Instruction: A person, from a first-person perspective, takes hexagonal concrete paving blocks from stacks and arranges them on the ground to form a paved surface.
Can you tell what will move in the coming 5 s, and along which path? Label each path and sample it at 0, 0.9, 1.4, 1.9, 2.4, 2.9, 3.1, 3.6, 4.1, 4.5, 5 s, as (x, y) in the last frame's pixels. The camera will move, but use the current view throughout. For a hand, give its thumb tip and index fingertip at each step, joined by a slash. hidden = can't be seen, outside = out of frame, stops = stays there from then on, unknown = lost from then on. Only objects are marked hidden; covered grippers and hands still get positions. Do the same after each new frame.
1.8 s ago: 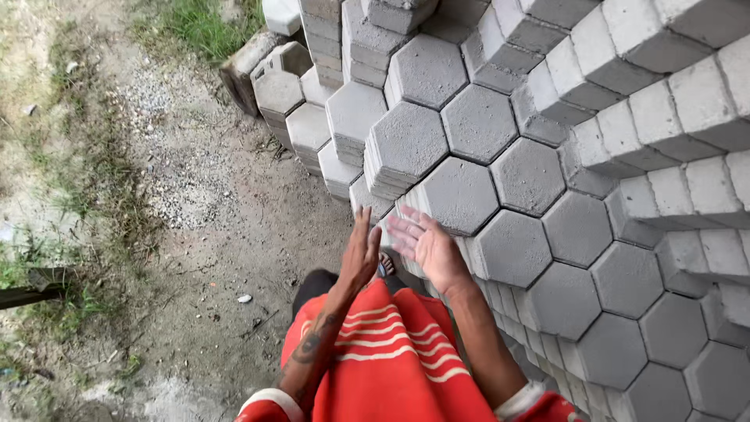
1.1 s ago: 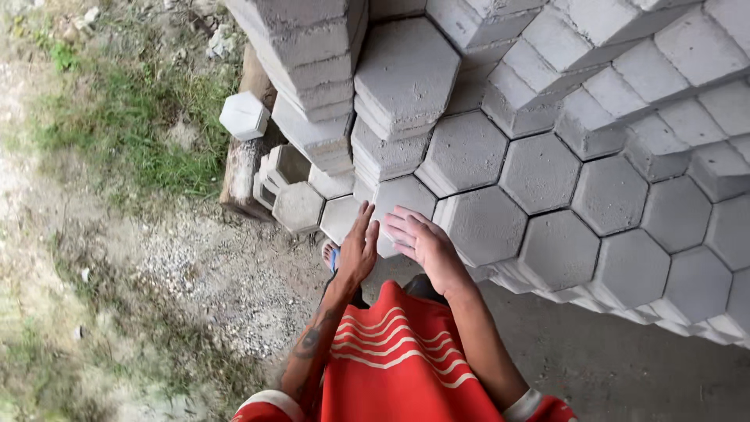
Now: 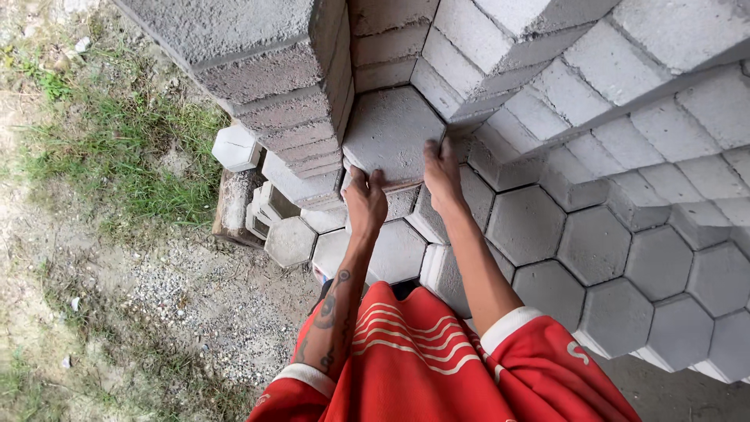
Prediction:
grey hexagonal paving block: (393, 132) (391, 168) (388, 173) (384, 271) (390, 270) (395, 263) (397, 260) (397, 258) (398, 258) (391, 268) (392, 268)
left hand: (375, 173)/(359, 168) (351, 180)/(332, 168) (351, 195)/(335, 159) (355, 278)/(345, 248) (377, 268)/(368, 246) (369, 269)/(365, 252) (375, 265)/(372, 246) (375, 266)/(370, 242) (380, 251)/(368, 244) (366, 280)/(360, 273) (372, 277)/(364, 265)
right hand: (428, 140)/(426, 144) (419, 204)/(424, 208) (418, 199)/(433, 187) (408, 294)/(427, 285) (407, 292)/(422, 291) (403, 298)/(402, 294) (407, 292)/(406, 289) (409, 289)/(406, 288) (409, 288)/(404, 289) (414, 289)/(416, 289) (403, 300)/(401, 302)

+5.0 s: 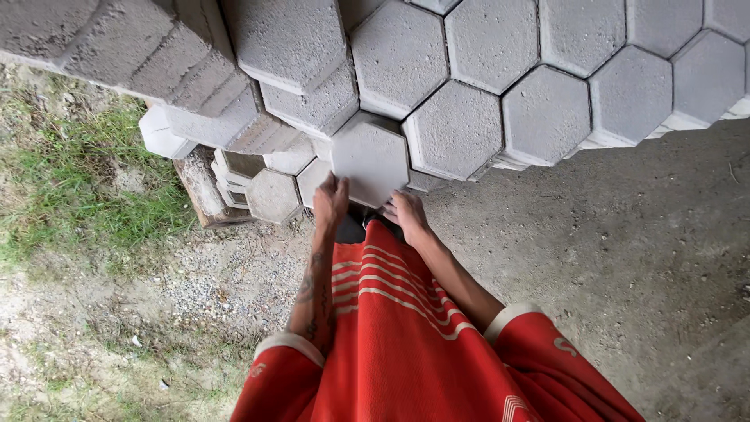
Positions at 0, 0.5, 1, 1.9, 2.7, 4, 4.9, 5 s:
grey hexagonal paving block: (369, 163) (370, 158) (366, 145) (366, 143) (355, 154) stops
grey hexagonal paving block: (284, 35) (284, 35) (284, 35) (284, 35) (284, 35) (303, 86) (363, 163) (365, 167)
left hand: (350, 180)/(338, 174) (342, 171)/(333, 161) (332, 154)/(328, 137) (340, 164)/(331, 152) (317, 157)/(318, 151) (273, 111)/(261, 100) (330, 172)/(328, 162) (330, 181)/(333, 172)
right hand: (391, 187)/(394, 192) (398, 182)/(398, 186) (394, 171)/(393, 179) (396, 168)/(391, 174) (380, 144)/(385, 148) (340, 65)/(357, 51) (391, 188)/(398, 186) (390, 194)/(395, 192)

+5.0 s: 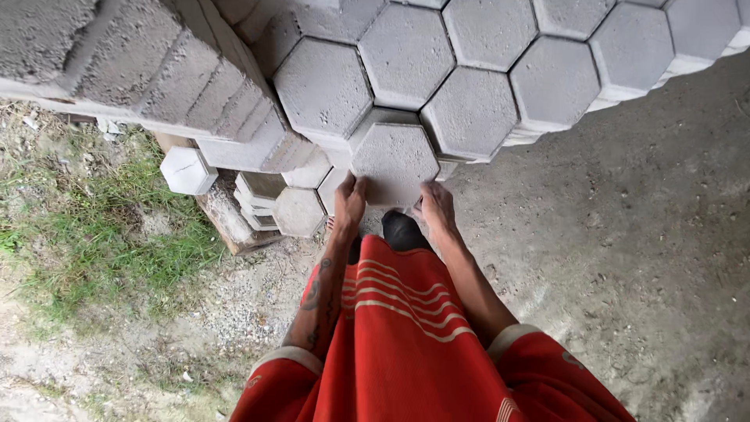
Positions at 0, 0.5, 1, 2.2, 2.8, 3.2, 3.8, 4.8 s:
grey hexagonal paving block: (394, 163) (394, 142) (392, 142) (398, 137) stops
rough grey hexagonal paving block: hidden hidden hidden outside outside outside outside (309, 283)
left hand: (361, 184)/(361, 175) (361, 161)/(357, 150) (362, 154)/(352, 141) outside outside outside outside (282, 284)/(272, 265)
right hand: (422, 183)/(424, 182) (430, 165)/(428, 169) (427, 164)/(421, 170) (48, 4)/outside outside outside outside/(43, 2) (336, 293)/(359, 263)

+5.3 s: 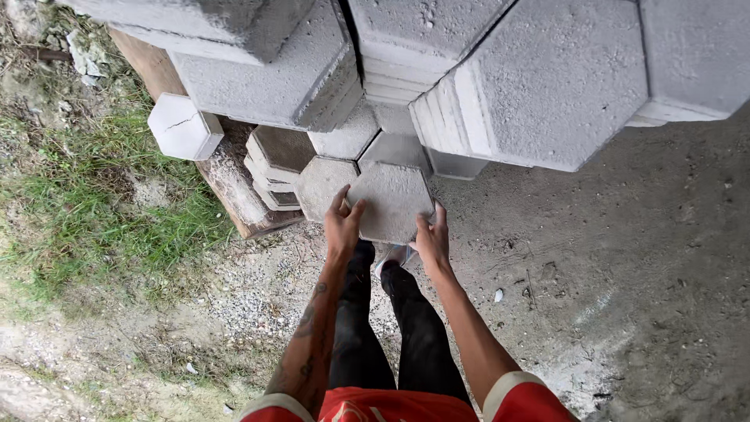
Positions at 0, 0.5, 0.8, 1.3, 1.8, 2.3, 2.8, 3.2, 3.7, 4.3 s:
rough grey hexagonal paving block: (390, 203) (380, 144) (379, 142) (381, 143) (376, 141) stops
left hand: (362, 201)/(348, 183) (354, 157)/(330, 145) (356, 159)/(345, 151) (364, 177)/(346, 166) (362, 313)/(362, 300) (307, 348)/(313, 320) unknown
right hand: (419, 212)/(433, 200) (407, 167)/(421, 161) (408, 172)/(410, 168) (402, 178)/(413, 171) (432, 310)/(427, 297) (404, 334)/(389, 304) unknown

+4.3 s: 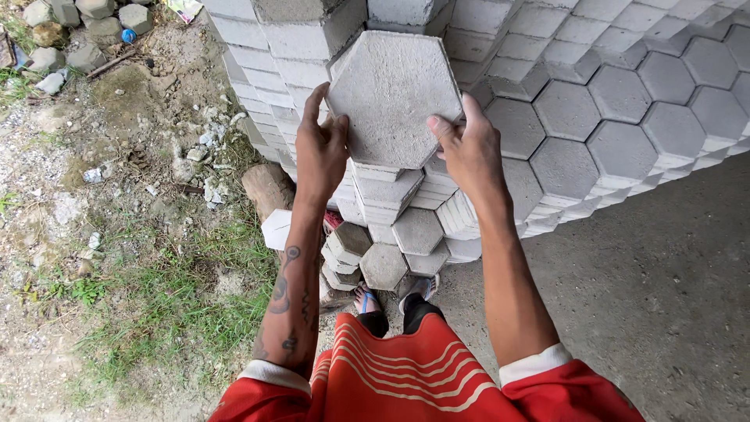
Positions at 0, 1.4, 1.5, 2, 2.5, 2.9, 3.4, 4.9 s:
stained grey hexagonal paving block: (393, 100) (428, 233) (428, 231) (428, 219) stops
smooth grey hexagonal paving block: (386, 121) (386, 121) (386, 121) (386, 121) (386, 121) (386, 121) (386, 121) (390, 102)
left hand: (341, 121)/(328, 88) (401, 247)/(398, 234) (403, 244)/(399, 232) (406, 239)/(402, 234) (404, 236)/(400, 234) (405, 247)/(399, 247) (388, 288)/(389, 291) (350, 102)/(329, 89)
right hand: (430, 116)/(450, 97) (443, 247)/(447, 240) (443, 245)/(447, 239) (443, 245)/(439, 245) (441, 241)/(440, 242) (435, 248)/(442, 248) (425, 272)/(421, 270) (432, 108)/(448, 101)

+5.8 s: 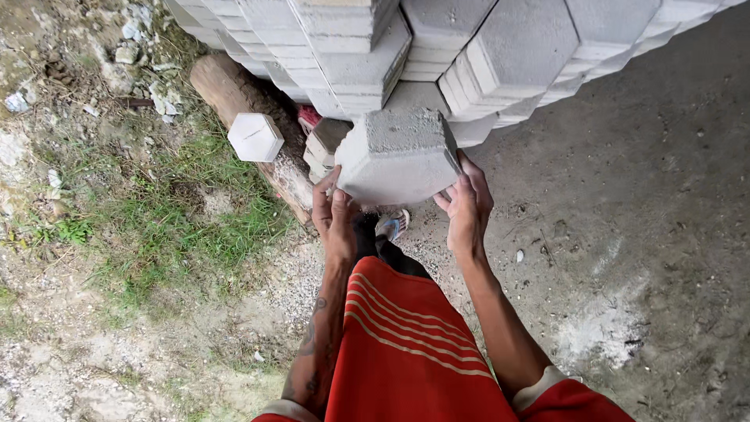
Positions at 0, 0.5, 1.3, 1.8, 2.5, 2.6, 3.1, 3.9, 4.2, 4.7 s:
smooth grey hexagonal paving block: (396, 162) (417, 179) (419, 128) (419, 108) stops
left hand: (335, 194)/(334, 175) (392, 185)/(381, 170) (400, 141)/(394, 135) (392, 130)/(398, 130) (405, 142)/(394, 135) (402, 154)/(390, 148) (332, 168)/(335, 164) outside outside outside
right hand: (464, 176)/(462, 150) (458, 178)/(460, 168) (444, 147)/(441, 146) (445, 131)/(441, 130) (443, 134)/(442, 134) (437, 145)/(442, 145) (427, 126)/(427, 126) outside outside outside

